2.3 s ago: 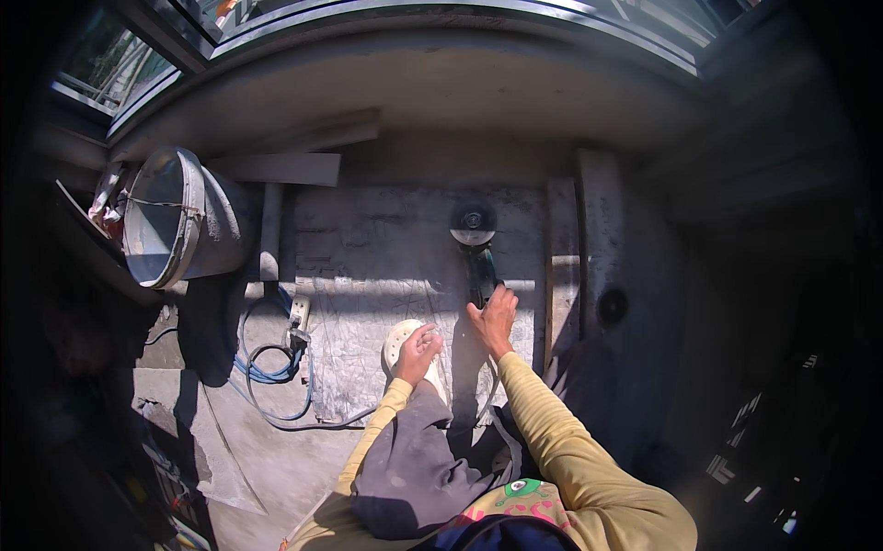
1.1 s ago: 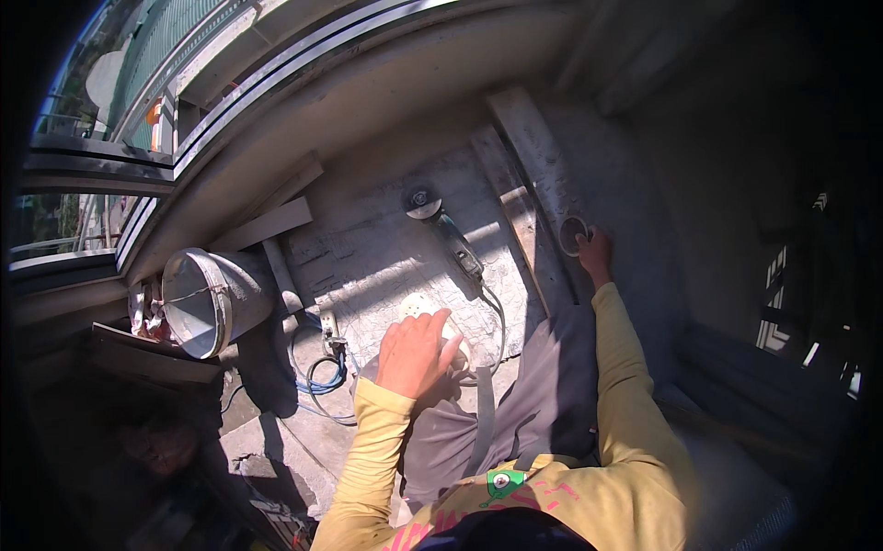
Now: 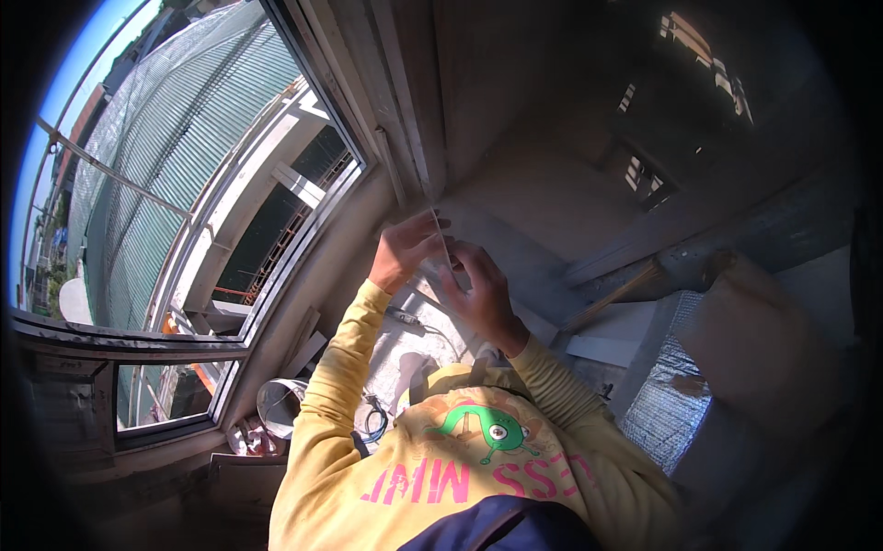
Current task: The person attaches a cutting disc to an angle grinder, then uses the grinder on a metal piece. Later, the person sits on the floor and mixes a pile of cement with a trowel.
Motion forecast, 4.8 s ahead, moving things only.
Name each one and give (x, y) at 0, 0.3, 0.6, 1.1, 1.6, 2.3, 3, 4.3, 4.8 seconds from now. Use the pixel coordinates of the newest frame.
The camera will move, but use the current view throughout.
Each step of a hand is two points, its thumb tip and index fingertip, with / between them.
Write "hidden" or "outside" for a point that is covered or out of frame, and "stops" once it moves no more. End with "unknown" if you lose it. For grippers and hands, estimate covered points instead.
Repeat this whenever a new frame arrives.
round cutting disc: (443, 240) (492, 187) (528, 158) (534, 157) (537, 145) (533, 134) (532, 136) (589, 196) (579, 188)
left hand: (438, 239)/(437, 215) (492, 182)/(494, 154) (522, 146)/(523, 123) (526, 144)/(524, 117) (533, 134)/(530, 108) (535, 126)/(531, 103) (534, 127)/(531, 104) (570, 205)/(571, 184) (565, 193)/(563, 178)
right hand: (444, 271)/(446, 245) (494, 221)/(503, 202) (523, 194)/(533, 182) (528, 195)/(542, 187) (529, 199)/(547, 174) (529, 208)/(542, 189) (530, 213)/(541, 194) (579, 205)/(570, 194) (578, 201)/(568, 191)

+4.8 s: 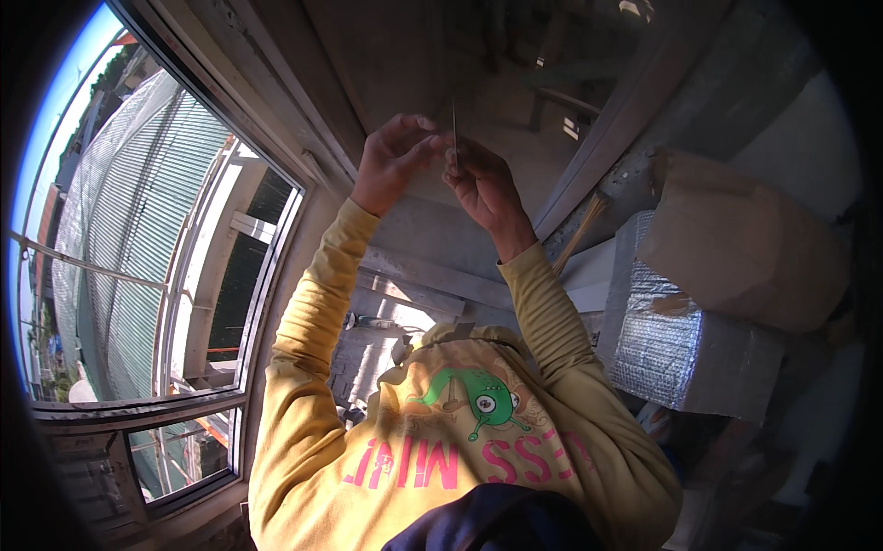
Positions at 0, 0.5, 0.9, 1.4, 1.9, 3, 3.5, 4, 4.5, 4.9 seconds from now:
round cutting disc: (454, 134) (456, 131) (457, 128) (457, 125) (455, 121) (436, 151) (429, 269) (680, 365) (726, 347) (726, 347)
left hand: (434, 142)/(432, 129) (436, 139)/(433, 126) (437, 135)/(435, 123) (437, 132)/(435, 120) (435, 125)/(433, 115) (417, 144)/(426, 145) (400, 268)/(404, 268) (354, 321)/(353, 321) (420, 317)/(424, 313) (426, 299)/(424, 298)
right hand: (462, 148)/(449, 142) (463, 147)/(452, 140) (463, 146)/(451, 136) (464, 142)/(450, 133) (463, 135)/(449, 127) (459, 157)/(452, 154) (440, 276)/(442, 283) (679, 377)/(674, 376) (548, 343)/(548, 345) (516, 422)/(511, 423)

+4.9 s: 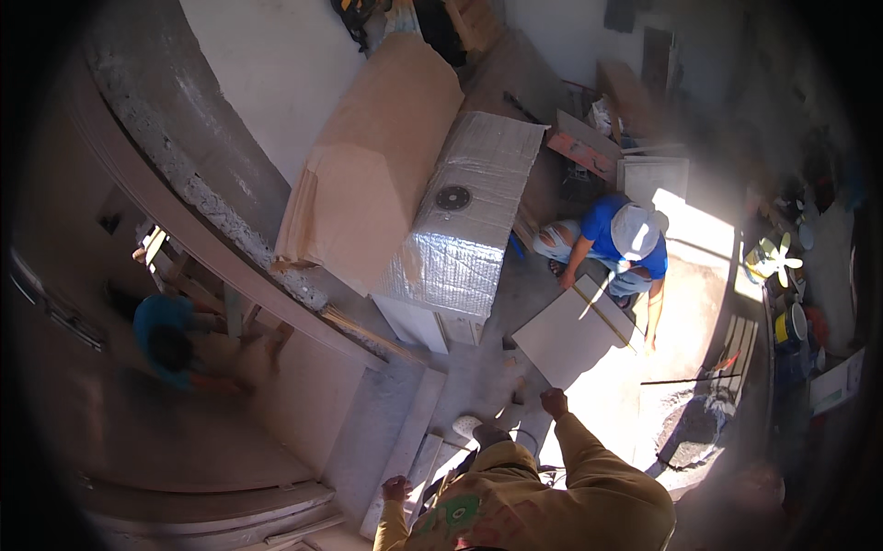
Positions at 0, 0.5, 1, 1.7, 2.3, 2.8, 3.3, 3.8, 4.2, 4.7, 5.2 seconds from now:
left hand: (405, 476)/(407, 477) (440, 525)/(441, 524) (437, 486)/(439, 485) (614, 405)/(611, 410) (679, 353)/(672, 353) (742, 306)/(734, 304) (767, 299)/(762, 298) (793, 346)/(789, 353) (800, 377)/(797, 380) (795, 405)/(791, 410) (791, 452)/(788, 451)
right hand: (538, 395)/(540, 398) (554, 518)/(559, 517) (591, 486)/(591, 485) (677, 474)/(673, 475) (693, 425)/(688, 431) (759, 352)/(755, 355) (749, 367)/(746, 370) (772, 367)/(766, 365) (779, 348)/(774, 347) (777, 357)/(773, 356) (780, 407)/(776, 405)

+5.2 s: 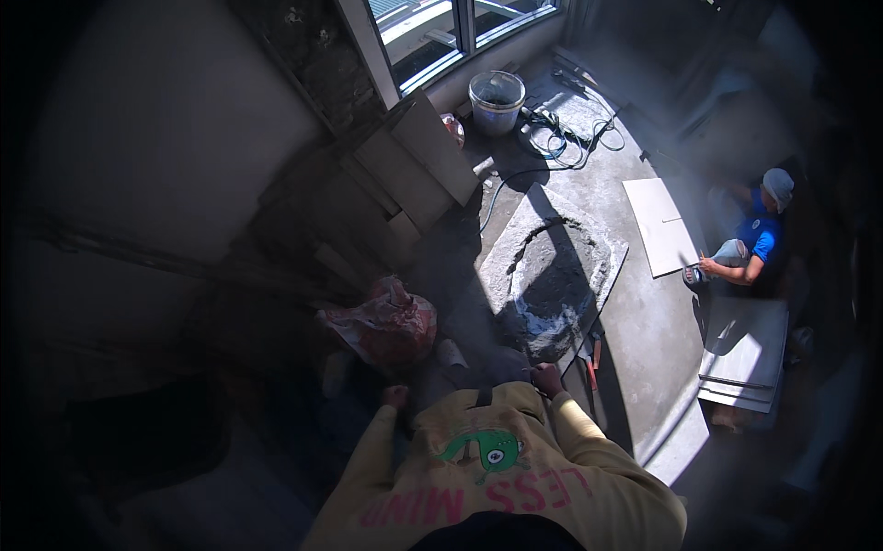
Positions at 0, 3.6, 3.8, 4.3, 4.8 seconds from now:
right hand: (532, 369)/(533, 371) (464, 304)/(474, 306) (486, 366)/(496, 372) (517, 423)/(517, 428) (588, 365)/(598, 365)

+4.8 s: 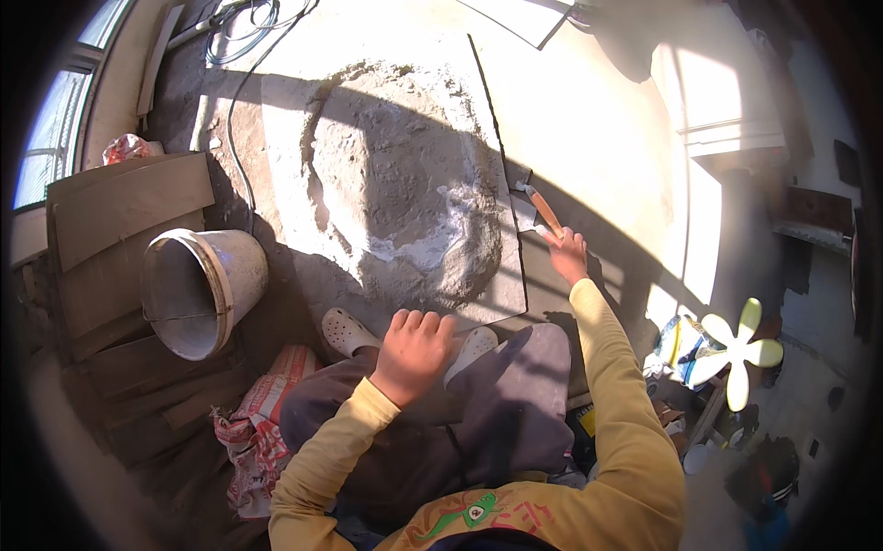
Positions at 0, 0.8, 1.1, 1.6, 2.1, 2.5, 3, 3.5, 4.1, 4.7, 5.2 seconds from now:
red-handled pointed trowel: (534, 225) (530, 226) (531, 224) (594, 307) (452, 112) (399, 143) (423, 114) (440, 158) (369, 111) (413, 238) (389, 168)
left hand: (447, 352)/(440, 334) (453, 369)/(450, 338) (429, 351)/(421, 320) (441, 344)/(437, 314) (463, 394)/(459, 363) (413, 424)/(394, 394) (403, 435)/(395, 402) (404, 433)/(390, 398) (389, 429)/(379, 396) (412, 429)/(411, 406) (425, 436)/(428, 415)
right hand: (551, 245)/(563, 232) (529, 227)/(535, 214) (534, 227)/(539, 220) (591, 325)/(596, 320) (475, 145)/(480, 135) (435, 163)/(438, 156) (465, 142)/(461, 127) (468, 182)/(470, 172) (393, 133)/(394, 124) (448, 264)/(453, 245) (418, 186)/(425, 174)

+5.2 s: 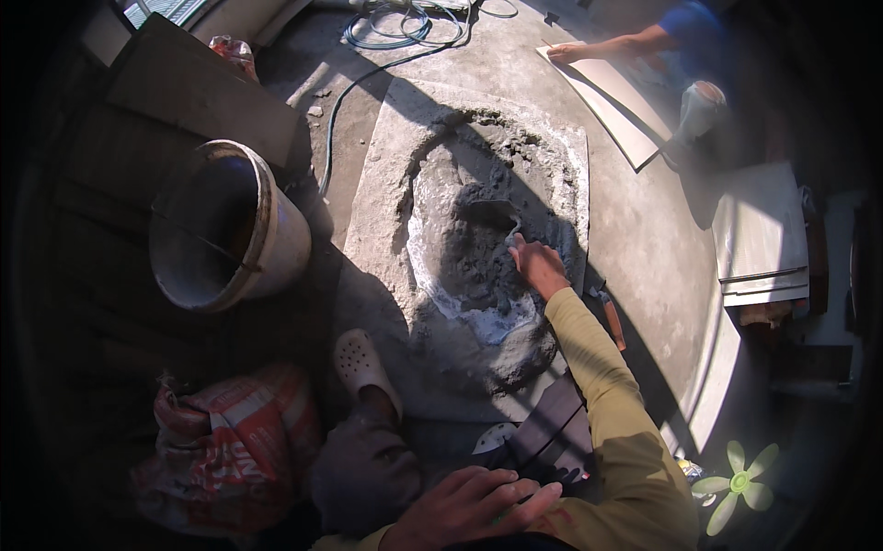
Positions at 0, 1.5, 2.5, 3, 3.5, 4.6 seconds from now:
red-handled pointed trowel: (499, 219) (503, 302) (445, 188) (452, 227) (416, 230) (447, 232)
left hand: (522, 521)/(558, 489) (509, 520)/(537, 486) (485, 517)/(505, 476) (482, 523)/(502, 484) (512, 524)/(535, 495) (482, 522)/(500, 484)
right hand: (514, 252)/(522, 244) (509, 299)/(504, 315) (448, 191)/(438, 212) (460, 231)/(454, 250) (424, 233)/(422, 255) (454, 235)/(450, 255)

